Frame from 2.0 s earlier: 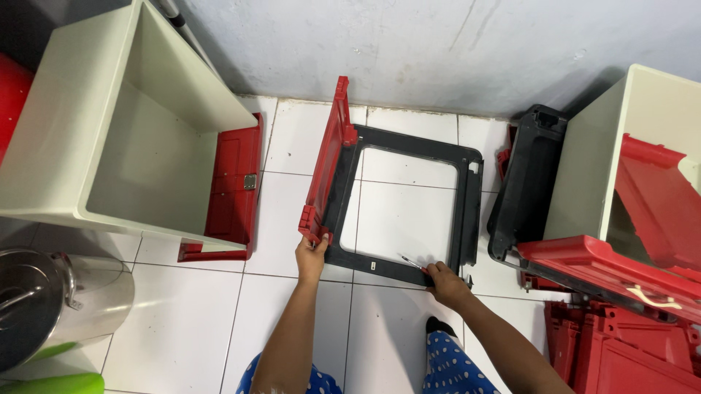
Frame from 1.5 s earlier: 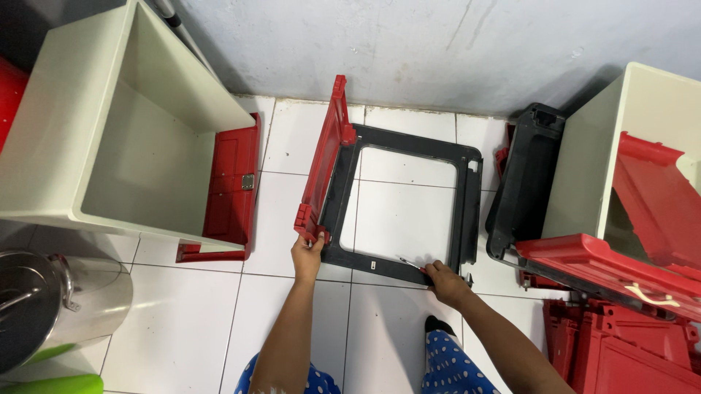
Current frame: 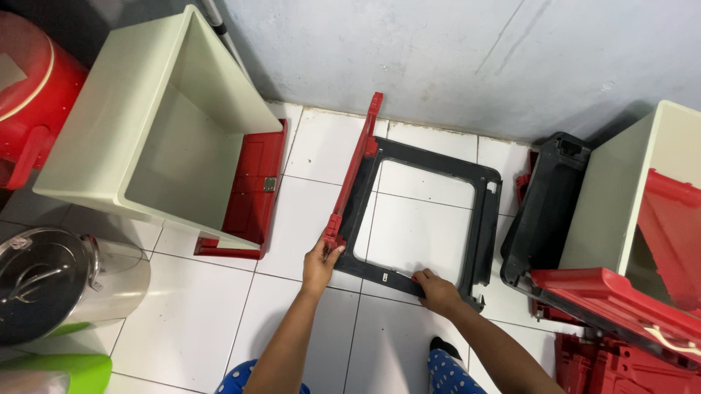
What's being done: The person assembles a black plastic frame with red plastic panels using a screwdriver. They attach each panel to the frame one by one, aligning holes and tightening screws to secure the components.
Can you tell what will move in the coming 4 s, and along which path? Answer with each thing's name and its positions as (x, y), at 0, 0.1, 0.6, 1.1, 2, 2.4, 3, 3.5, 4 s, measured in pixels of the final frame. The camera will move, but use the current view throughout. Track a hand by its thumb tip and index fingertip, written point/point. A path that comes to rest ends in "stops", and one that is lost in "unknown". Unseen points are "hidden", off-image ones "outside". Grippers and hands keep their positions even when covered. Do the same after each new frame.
black plastic frame with attached red panel: (410, 211) (409, 210) (412, 205) (411, 198) (417, 193) (416, 200) (409, 195) stops
small screwdriver: (414, 277) (413, 275) (416, 242) (403, 209) (405, 180) (391, 186) (366, 215) (373, 212) (372, 211)
left hand: (342, 250)/(333, 238) (343, 247)/(331, 225) (345, 240)/(335, 227) (346, 225)/(334, 213) (347, 198)/(349, 191) (356, 216)/(359, 190) (352, 203)/(355, 177) (350, 200)/(349, 173) (349, 202)/(349, 175)
right hand: (421, 302)/(414, 278) (423, 299)/(416, 276) (412, 249)/(416, 250) (398, 215)/(401, 214) (405, 173)/(403, 173) (391, 184)/(390, 182) (367, 216)/(363, 214) (376, 212)/(371, 211) (372, 211)/(367, 209)

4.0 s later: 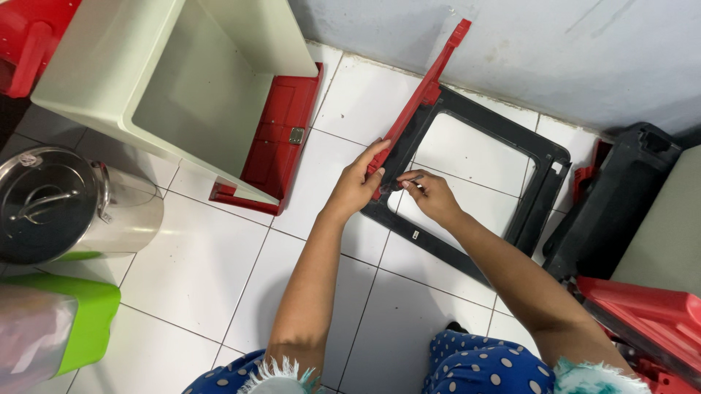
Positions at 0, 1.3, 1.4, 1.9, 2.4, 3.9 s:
black plastic frame with attached red panel: (458, 172) (452, 174) (452, 176) (454, 175) (457, 175) (431, 184)
small screwdriver: (403, 184) (395, 182) (397, 179) (391, 198) (398, 185) (391, 239)
left hand: (383, 171)/(389, 139) (381, 173)/(387, 143) (384, 173)/(390, 142) (385, 176)/(395, 147) (385, 176)/(394, 146) (364, 171)/(335, 139)
right hand: (404, 184)/(398, 181) (393, 182)/(389, 183) (394, 178)/(390, 179) (390, 198)/(388, 193) (393, 184)/(392, 185) (391, 250)/(393, 237)

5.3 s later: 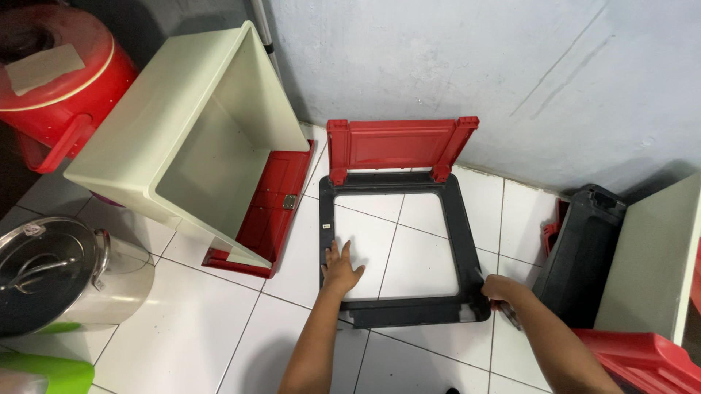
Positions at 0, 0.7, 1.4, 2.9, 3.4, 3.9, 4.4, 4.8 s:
black plastic frame with attached red panel: (396, 228) (376, 238) (380, 235) (401, 217) (402, 217) (396, 215) (401, 216) (404, 219)
small screwdriver: (495, 295) (466, 271) (491, 245) (524, 192) (521, 196) (522, 204) (537, 220) (436, 302)
left hand: (365, 270)/(348, 241) (436, 352)/(419, 309) (433, 348)/(427, 306) (410, 346)/(414, 302) (411, 341)/(415, 298) (371, 325)/(397, 284) (422, 326)/(413, 285) (346, 267)/(339, 252)
right hand: (485, 290)/(487, 300) (449, 263)/(455, 268) (478, 235)/(476, 233) (512, 190)/(524, 166) (519, 195)/(521, 173) (512, 203)/(533, 175) (521, 219)/(540, 197) (424, 325)/(419, 284)

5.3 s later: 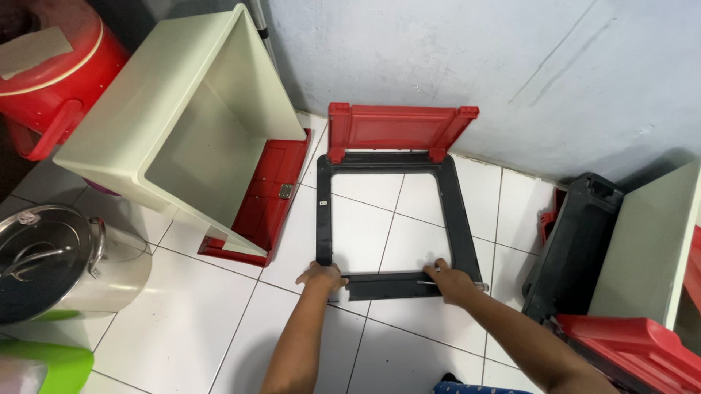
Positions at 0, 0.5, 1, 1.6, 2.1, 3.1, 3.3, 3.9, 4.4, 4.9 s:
black plastic frame with attached red panel: (391, 208) (397, 218) (395, 220) (374, 218) (400, 202) (395, 202) stops
small screwdriver: (451, 285) (452, 264) (357, 294) (366, 300) (463, 275) (362, 225) (363, 218) (357, 220) stops
left hand: (349, 281)/(334, 271) (371, 295)/(359, 289) (327, 259)/(319, 251) (291, 241)/(280, 222) (318, 219)/(311, 197) (334, 205)/(340, 189) (333, 211)/(342, 191) (338, 208)/(346, 188) (341, 207)/(354, 190) (336, 209)/(342, 190)
right hand: (448, 290)/(426, 265) (455, 278)/(440, 253) (347, 319)/(359, 267) (377, 321)/(367, 270) (448, 295)/(428, 256) (353, 232)/(352, 220) (354, 226)/(352, 222) (352, 228)/(351, 222) (349, 230)/(351, 224) (346, 225)/(349, 221)

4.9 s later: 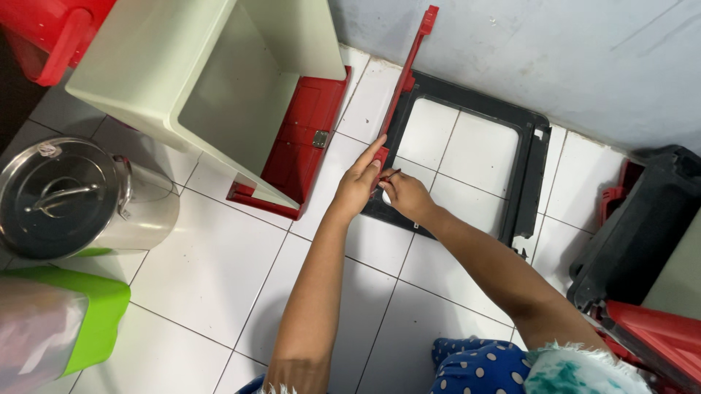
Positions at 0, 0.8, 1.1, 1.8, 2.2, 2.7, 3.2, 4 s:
black plastic frame with attached red panel: (447, 156) (451, 158) (451, 159) (449, 164) (442, 162) (444, 171) (442, 190) (422, 194)
small screwdriver: (389, 176) (407, 163) (384, 192) (406, 180) (448, 221) (457, 243) (442, 257) (488, 238)
left hand: (374, 165)/(381, 142) (371, 163)/(380, 138) (365, 166)/(377, 140) (366, 165)/(373, 141) (369, 162)/(372, 143) (372, 163)/(364, 142) (382, 171)/(373, 145) (353, 164)/(352, 135)
right hand: (379, 182)/(382, 178) (401, 170)/(398, 164) (381, 199)/(381, 195) (404, 182)/(403, 182) (445, 247)/(450, 219) (458, 267)/(453, 235) (444, 288)/(441, 255) (490, 246)/(465, 234)

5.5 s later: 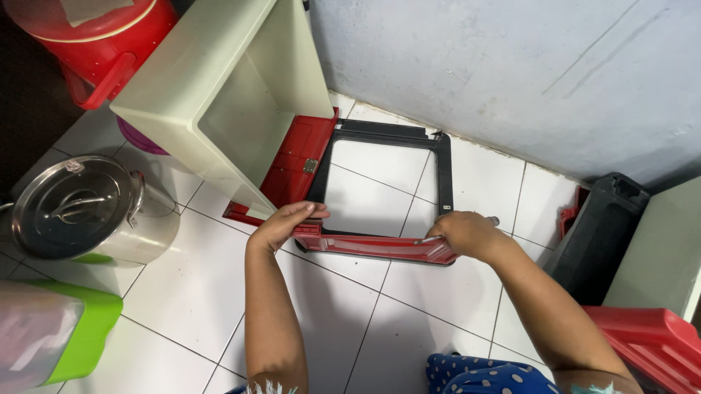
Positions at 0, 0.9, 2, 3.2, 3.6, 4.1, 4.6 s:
black plastic frame with attached red panel: (379, 199) (397, 209) (401, 206) (425, 175) (434, 183) stops
small screwdriver: (466, 228) (501, 214) (487, 216) (517, 179) (539, 181) (540, 181) (548, 181)
left hand: (313, 204)/(323, 207) (390, 259)/(393, 263) (392, 274)/(394, 276) (351, 236)/(341, 210) (364, 240)/(358, 211) (313, 226)/(305, 214) (327, 213)/(315, 196)
right hand: (445, 239)/(429, 241) (498, 221)/(481, 213) (491, 219)/(475, 214) (510, 192)/(521, 165) (535, 196)/(540, 172) (532, 191)/(542, 175) (537, 188)/(553, 172)

